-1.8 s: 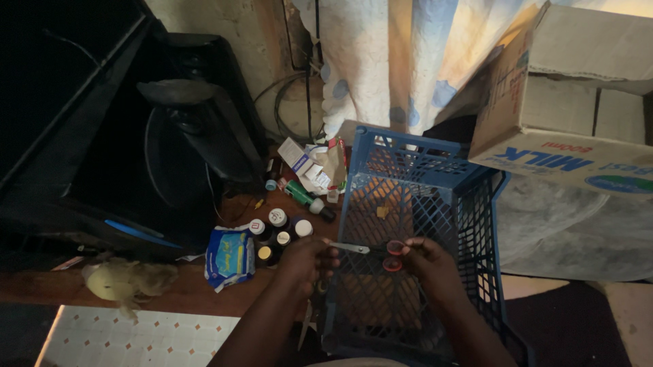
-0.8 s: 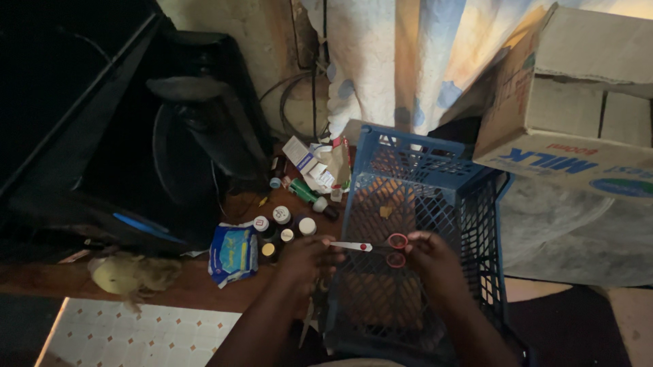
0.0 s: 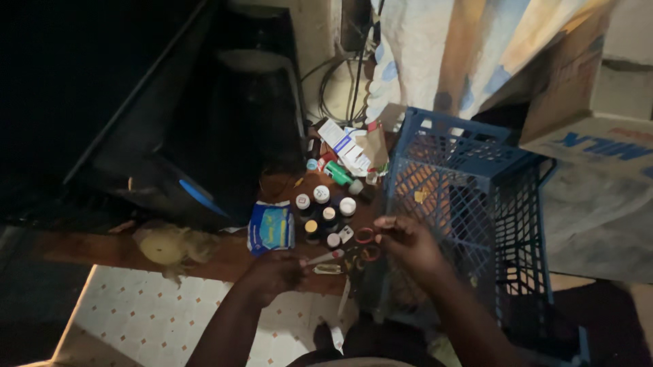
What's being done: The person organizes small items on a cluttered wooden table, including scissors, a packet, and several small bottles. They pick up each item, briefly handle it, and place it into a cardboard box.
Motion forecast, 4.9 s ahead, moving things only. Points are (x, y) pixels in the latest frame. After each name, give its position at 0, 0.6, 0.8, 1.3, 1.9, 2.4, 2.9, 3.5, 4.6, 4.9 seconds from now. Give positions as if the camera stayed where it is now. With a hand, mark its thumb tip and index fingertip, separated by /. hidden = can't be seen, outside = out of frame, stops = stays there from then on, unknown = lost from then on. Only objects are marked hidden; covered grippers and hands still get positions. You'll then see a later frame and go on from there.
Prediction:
red-handled scissors: (347, 251) (334, 271) (336, 269) (334, 261) stops
cardboard milk box: (600, 97) (600, 97) (600, 97) (600, 97) (600, 97) (600, 97) (631, 88) (567, 120) (480, 107) (475, 130)
blue plastic crate: (464, 224) (464, 224) (464, 224) (464, 224) (464, 224) (464, 224) (464, 224) (464, 224) (486, 264) (556, 292)
left hand: (302, 263)/(306, 262) (311, 273)/(314, 274) (317, 271)/(321, 270) (323, 287)/(323, 296) (339, 284)/(344, 293) (351, 284)/(344, 282) (367, 226)/(357, 231) (450, 131)/(426, 126) (345, 146)/(349, 147) (346, 163)/(349, 169)
right hand: (381, 239)/(379, 227) (397, 257)/(397, 246) (401, 263)/(400, 253) (397, 269)/(394, 258) (397, 259)/(393, 247) (474, 229)/(467, 225) (606, 140)/(647, 125) (499, 219)/(521, 195) (564, 298)/(558, 285) (549, 297)/(551, 291)

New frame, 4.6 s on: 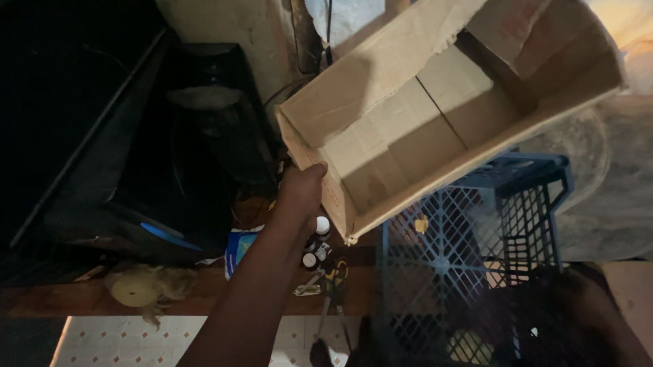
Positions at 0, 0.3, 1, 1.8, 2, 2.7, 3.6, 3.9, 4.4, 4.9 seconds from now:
cardboard milk box: (439, 117) (437, 137) (458, 224) (447, 238) (445, 239) (417, 248) (421, 244) (422, 246) stops
blue plastic crate: (469, 260) (535, 278) (595, 324) (576, 298) (575, 292) (573, 266) stops
left hand: (323, 164)/(327, 164) (326, 180)/(329, 185) (366, 246)/(361, 253) (380, 269)/(375, 269) (382, 273)/(375, 274) (384, 261)/(367, 256) (339, 301)/(328, 284) (323, 300)/(319, 293) (326, 290)/(322, 282) (327, 287)/(328, 282)
right hand: (543, 283)/(536, 271) (530, 284)/(532, 278) (524, 272)/(525, 267) (535, 259)/(532, 257) (530, 251)/(523, 249) (451, 210)/(455, 199) (458, 205)/(461, 200) (456, 206)/(460, 203) (452, 210)/(459, 202) (449, 214)/(458, 205)

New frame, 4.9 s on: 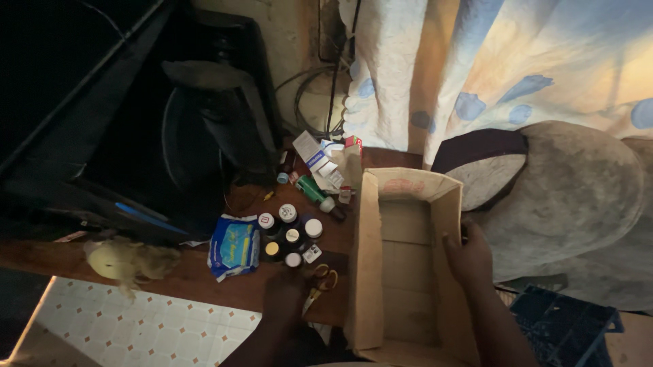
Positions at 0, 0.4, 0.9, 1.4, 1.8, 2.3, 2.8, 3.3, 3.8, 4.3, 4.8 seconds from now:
red-handled scissors: (306, 275) (317, 279) (381, 209) (399, 218) (399, 239) (386, 234) stops
yellow-handled scissors: (319, 285) (319, 285) (319, 285) (319, 285) (322, 287) (324, 288) (326, 255) (370, 203) (411, 208) (390, 221) (390, 220)
metal nail clipper: hidden hidden (378, 231) (409, 231) (409, 241) (392, 248) (388, 261) hidden hidden hidden hidden
left hand: (306, 286)/(308, 281) (311, 288)/(314, 284) (386, 235)/(382, 232) (385, 267)/(386, 230) (338, 267)/(335, 263) (310, 294)/(308, 292) (329, 270)/(324, 261) (364, 226)/(362, 223) (296, 209)/(292, 204) (271, 221)/(266, 222) (249, 247)/(216, 239)
right hand: (445, 233)/(457, 226) (446, 233)/(460, 223) (388, 238)/(372, 233) (397, 237)/(389, 232) (398, 247)/(398, 243) (385, 250)/(392, 236) (396, 233)/(394, 227) (371, 240)/(366, 241) (403, 238)/(397, 236) (390, 250)/(388, 247) (390, 248)/(396, 240)

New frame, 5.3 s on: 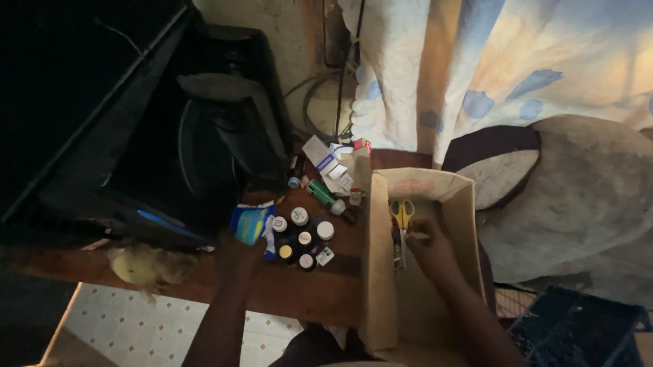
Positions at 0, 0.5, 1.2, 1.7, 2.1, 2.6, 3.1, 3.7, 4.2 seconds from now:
blue plastic packet: (253, 226) (370, 198) (411, 259) (427, 260) stops
dark bottle with plain white cap: (324, 232) (324, 232) (324, 232) (324, 232) (324, 232) (324, 232) (334, 220) (348, 201) (425, 218)
left hand: (263, 242)/(230, 232) (370, 216)/(336, 180) (370, 273)/(372, 238) (375, 274)/(376, 239) (384, 272)/(378, 230) (376, 267)/(377, 237) (333, 228)/(329, 206) (352, 209)/(345, 189) (415, 237)/(411, 200)
right hand: (406, 236)/(411, 227) (405, 221)/(404, 203) (418, 239)/(440, 211) (449, 227)/(473, 199) (445, 226)/(473, 199) (458, 226)/(473, 198) (446, 226)/(472, 200) (445, 224)/(473, 196) (416, 228)/(423, 203)

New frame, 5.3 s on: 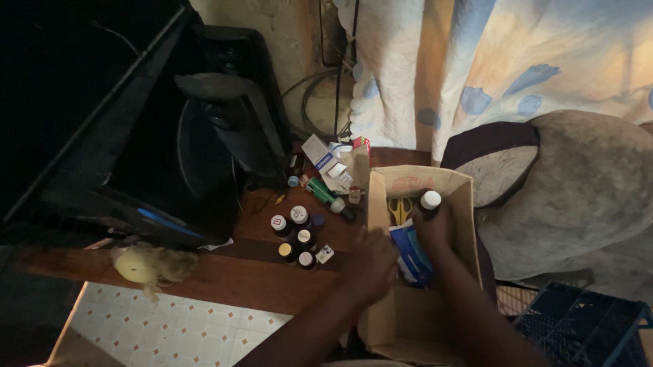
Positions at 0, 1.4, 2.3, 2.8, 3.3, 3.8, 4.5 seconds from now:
dark bottle with printed white cap: (299, 217) (320, 177) (392, 194) (423, 194) (394, 206) (386, 204) (386, 204)
left hand: (391, 264)/(394, 252) (334, 179)/(321, 164) (392, 221)/(383, 197) (396, 240)/(389, 215) (395, 250)/(394, 233) (331, 216)/(332, 214) (325, 208)/(322, 212)
right hand: (414, 211)/(431, 199) (375, 208)/(382, 186) (407, 204)/(404, 187) (422, 197)/(434, 179) (390, 211)/(389, 194) (407, 209)/(412, 192) (418, 215)/(423, 204)

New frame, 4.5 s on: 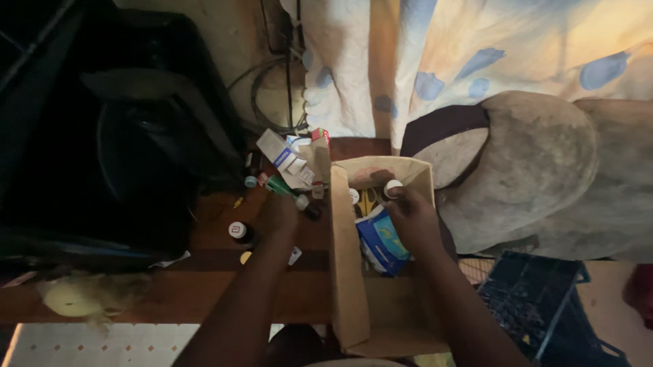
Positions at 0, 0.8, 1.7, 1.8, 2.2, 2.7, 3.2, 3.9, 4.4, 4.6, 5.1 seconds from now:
small bottle with blue cap: hidden (366, 208) (358, 233) (356, 236) hidden hidden hidden hidden hidden hidden hidden
dark bottle with red-logo cap: (240, 232) (240, 232) (240, 232) (240, 232) (240, 232) (242, 223) (244, 216) (371, 209) (392, 224) (385, 231) (358, 254)
left hand: (292, 204)/(290, 208) (371, 210)/(356, 196) (348, 257)/(349, 255) (351, 250)/(354, 239) (355, 262)/(354, 251) (244, 212)/(233, 201) (252, 220)/(244, 213) (381, 219)/(364, 202) (360, 239)/(360, 239) (367, 247)/(360, 247) (351, 256)/(361, 245)
right hand: (388, 204)/(392, 193) (367, 222)/(368, 202) (352, 241)/(357, 224) (352, 250)/(356, 233) (353, 245)/(351, 231) (328, 221)/(323, 205) (327, 241)/(318, 210) (356, 235)/(362, 199) (373, 240)/(379, 223) (368, 246)/(378, 223) (353, 268)/(355, 241)

